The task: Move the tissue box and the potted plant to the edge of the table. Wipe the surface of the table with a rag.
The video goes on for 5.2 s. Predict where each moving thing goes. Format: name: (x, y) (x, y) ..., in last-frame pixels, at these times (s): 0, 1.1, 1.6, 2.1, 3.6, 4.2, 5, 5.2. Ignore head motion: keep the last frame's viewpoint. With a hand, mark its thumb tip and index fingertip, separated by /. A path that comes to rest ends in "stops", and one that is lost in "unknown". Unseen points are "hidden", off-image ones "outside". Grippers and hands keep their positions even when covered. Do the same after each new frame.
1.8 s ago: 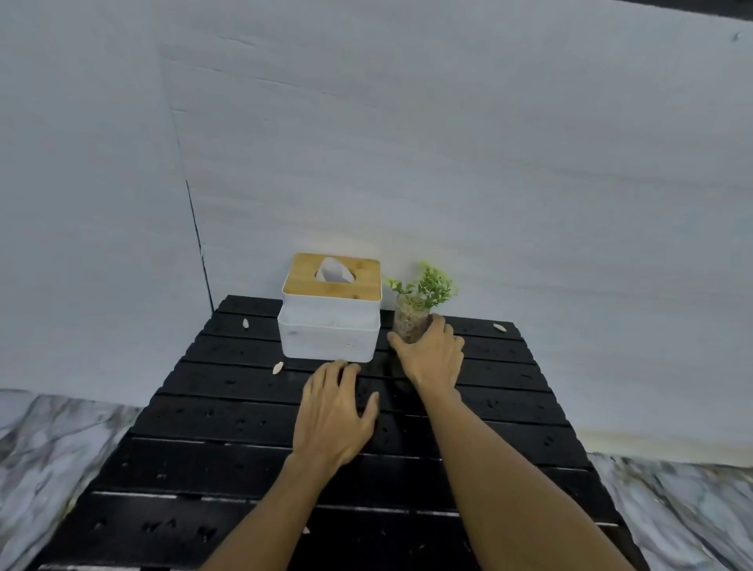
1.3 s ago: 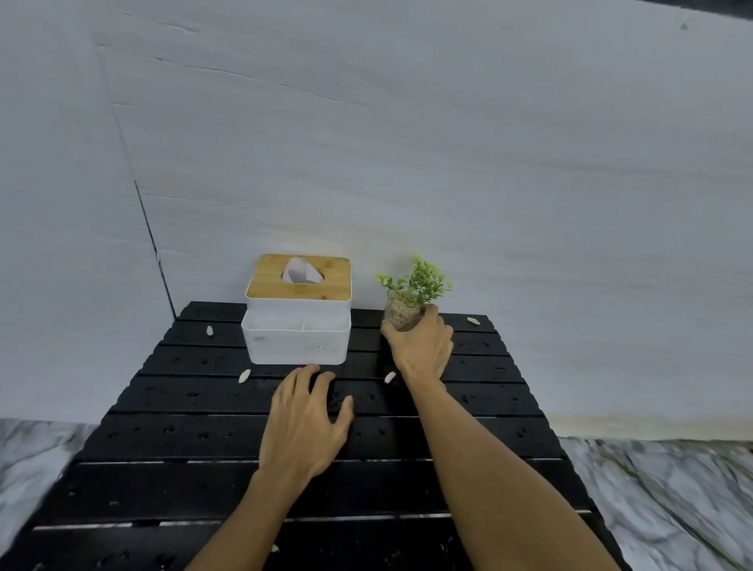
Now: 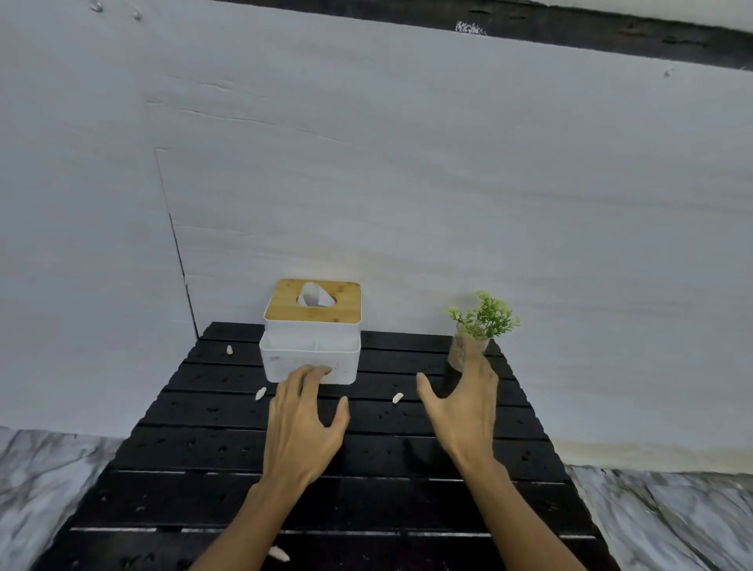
white tissue box with wooden lid: (312, 331) (347, 311) (388, 327) (390, 335) stops
left hand: (347, 404)/(332, 374) (337, 363)/(306, 300) (381, 373)/(352, 312) (384, 371)/(356, 316) outside/(359, 566) outside outside/(341, 538) (353, 553)/(346, 499)
right hand: (419, 377)/(466, 340) (356, 368)/(389, 300) (398, 379)/(427, 313) (401, 383)/(426, 321) outside/(557, 566) outside outside/(495, 525) outside/(506, 561)

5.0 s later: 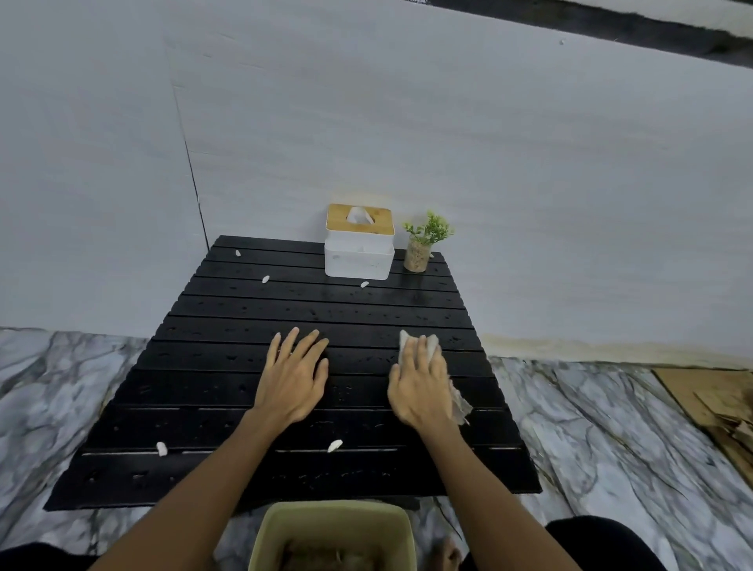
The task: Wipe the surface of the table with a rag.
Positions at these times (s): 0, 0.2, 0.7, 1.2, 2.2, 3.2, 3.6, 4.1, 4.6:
grey rag: (429, 374) (425, 383) (442, 346) (456, 334) (422, 296) (354, 303) (396, 304) (329, 326) (363, 297)
small white scrap: (365, 284) (365, 284) (365, 284) (365, 284) (365, 284) (324, 295) (324, 319) stops
left hand: (325, 363)/(323, 347) (330, 344)/(326, 329) (329, 329)/(326, 320) (315, 311)/(314, 299) (308, 304)/(307, 293) (299, 307)/(300, 295) (296, 308)/(296, 295) (277, 314)/(284, 295) (295, 307)/(297, 291)
right hand: (400, 366)/(417, 343) (402, 382)/(419, 353) (417, 335)/(432, 317) (439, 327)/(452, 315) (409, 296)/(411, 282) (345, 314)/(332, 292) (381, 299)/(386, 288) (322, 331)/(301, 315) (345, 305)/(349, 285)

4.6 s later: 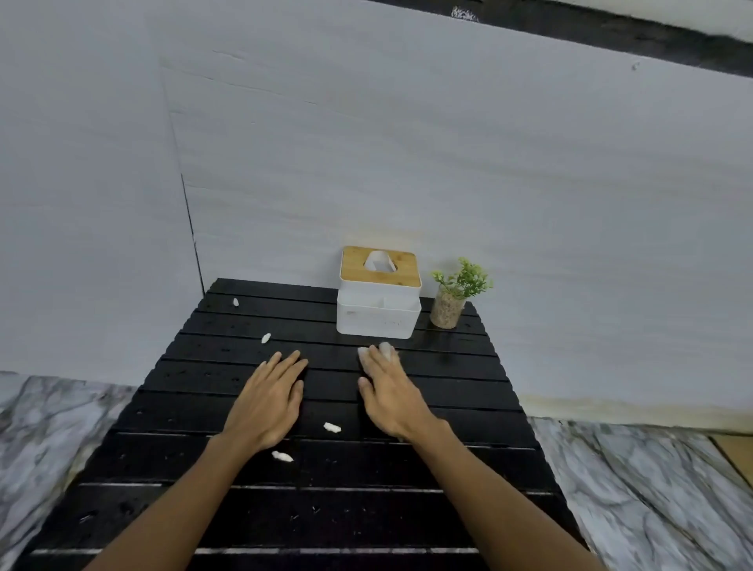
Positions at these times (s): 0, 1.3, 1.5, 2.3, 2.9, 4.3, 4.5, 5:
small potted plant: (453, 297) (453, 297) (452, 294) (466, 243) (434, 232) (443, 235) (440, 236) (447, 234)
grey rag: (386, 370) (490, 377) (488, 376) (461, 328) (467, 315) (440, 314) (433, 316) (455, 321)
small white scrap: hidden hidden hidden (459, 304) (456, 301) (433, 314) (436, 320) (444, 338)
left hand: (300, 381)/(304, 357) (464, 322)/(439, 282) (462, 314)/(438, 279) (475, 270)/(457, 236) (442, 260)/(422, 223) (448, 265)/(430, 225) (444, 264)/(427, 225) (452, 264)/(434, 223)
right hand: (363, 379)/(366, 350) (473, 379)/(475, 358) (471, 375)/(472, 356) (442, 346)/(453, 314) (462, 329)/(456, 308) (433, 311)/(428, 302) (427, 316)/(410, 309) (445, 311)/(435, 307)

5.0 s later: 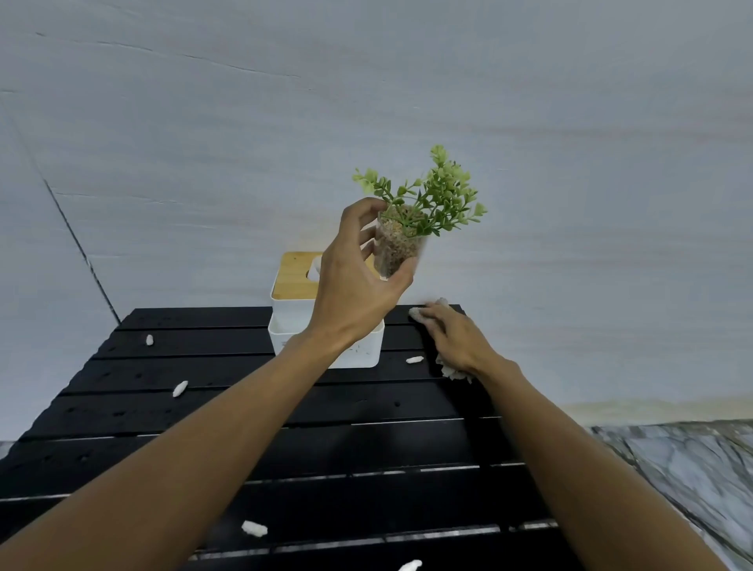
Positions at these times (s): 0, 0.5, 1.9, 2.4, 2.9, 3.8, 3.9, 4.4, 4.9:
white tissue box with wooden lid: (311, 310) (311, 310) (311, 310) (311, 310) (326, 309) (285, 256) (278, 249) (252, 204) (238, 201)
small potted plant: (407, 224) (423, 231) (440, 301) stops
grey rag: (442, 334) (432, 389) (474, 378) (468, 379) (456, 375) (435, 382) (432, 375) (290, 374) (376, 330)
left hand: (417, 266)/(384, 209) (436, 268)/(402, 219) (450, 350)/(436, 313) (319, 370)/(278, 284) (324, 359)/(296, 292) (287, 337)/(244, 259) (281, 330)/(236, 250) (257, 292)/(199, 204) (243, 286)/(183, 201)
right hand: (427, 323)/(416, 317) (425, 376)/(404, 377) (474, 387)/(464, 357) (467, 386)/(450, 367) (453, 380)/(440, 356) (425, 370)/(409, 355) (417, 376)/(417, 355) (250, 376)/(270, 339) (352, 331)/(376, 320)

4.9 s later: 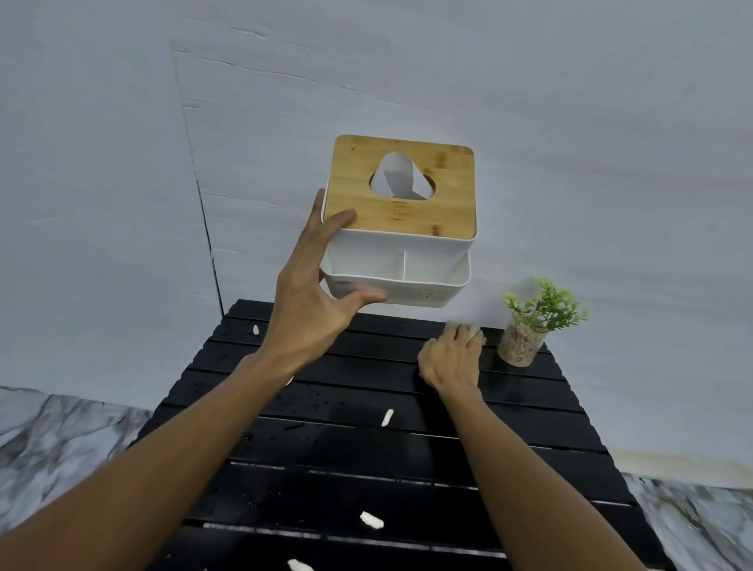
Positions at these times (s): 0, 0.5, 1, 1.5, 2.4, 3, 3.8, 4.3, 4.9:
white tissue box with wooden lid: (399, 221) (399, 213) (398, 209) (412, 237) (417, 320) stops
grey rag: (456, 347) (343, 371) (414, 348) (376, 431) (479, 405) (415, 408) (305, 366) (335, 349) (231, 342)
left hand: (385, 296)/(350, 216) (385, 288)/(347, 207) (384, 286)/(345, 203) (399, 308)/(369, 229) (410, 367)/(389, 305) (389, 339)/(341, 282) (203, 413)/(207, 379) (199, 408)/(203, 375) (198, 404)/(202, 368)
right hand: (435, 346)/(455, 337) (335, 364)/(318, 361) (398, 347)/(393, 329) (374, 421)/(344, 415) (475, 419)/(469, 382) (421, 427)/(408, 383) (306, 378)/(292, 351) (329, 348)/(321, 334) (228, 336)/(206, 344)

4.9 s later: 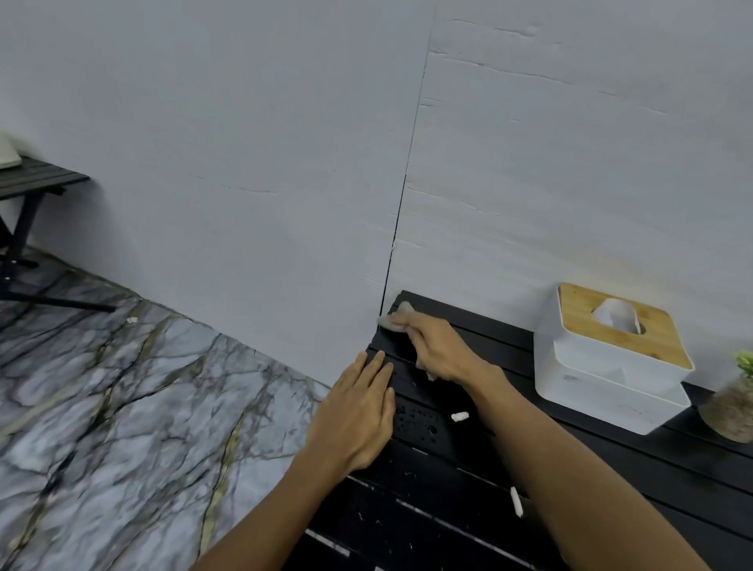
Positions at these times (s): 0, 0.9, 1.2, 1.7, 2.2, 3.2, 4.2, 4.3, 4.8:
grey rag: (409, 332) (396, 325) (398, 383) (438, 362) (376, 425) (410, 450) (414, 379) (413, 379) (417, 457)
small white scrap: (423, 324) (423, 324) (423, 324) (423, 324) (415, 505) outside stops
left hand: (394, 386)/(391, 351) (391, 386)/(390, 350) (376, 404)/(361, 353) (369, 446)/(353, 393) (350, 451)/(334, 384) (356, 409)/(364, 405) (358, 430)/(357, 393) (354, 457)/(348, 409) (333, 478)/(328, 414)
right hand: (408, 326)/(387, 329) (395, 330)/(376, 323) (392, 385)/(367, 375) (424, 361)/(416, 341) (370, 449)/(343, 436) (441, 448)/(446, 465) (382, 401)/(387, 360) (377, 397)/(382, 361) (418, 444)/(407, 479)

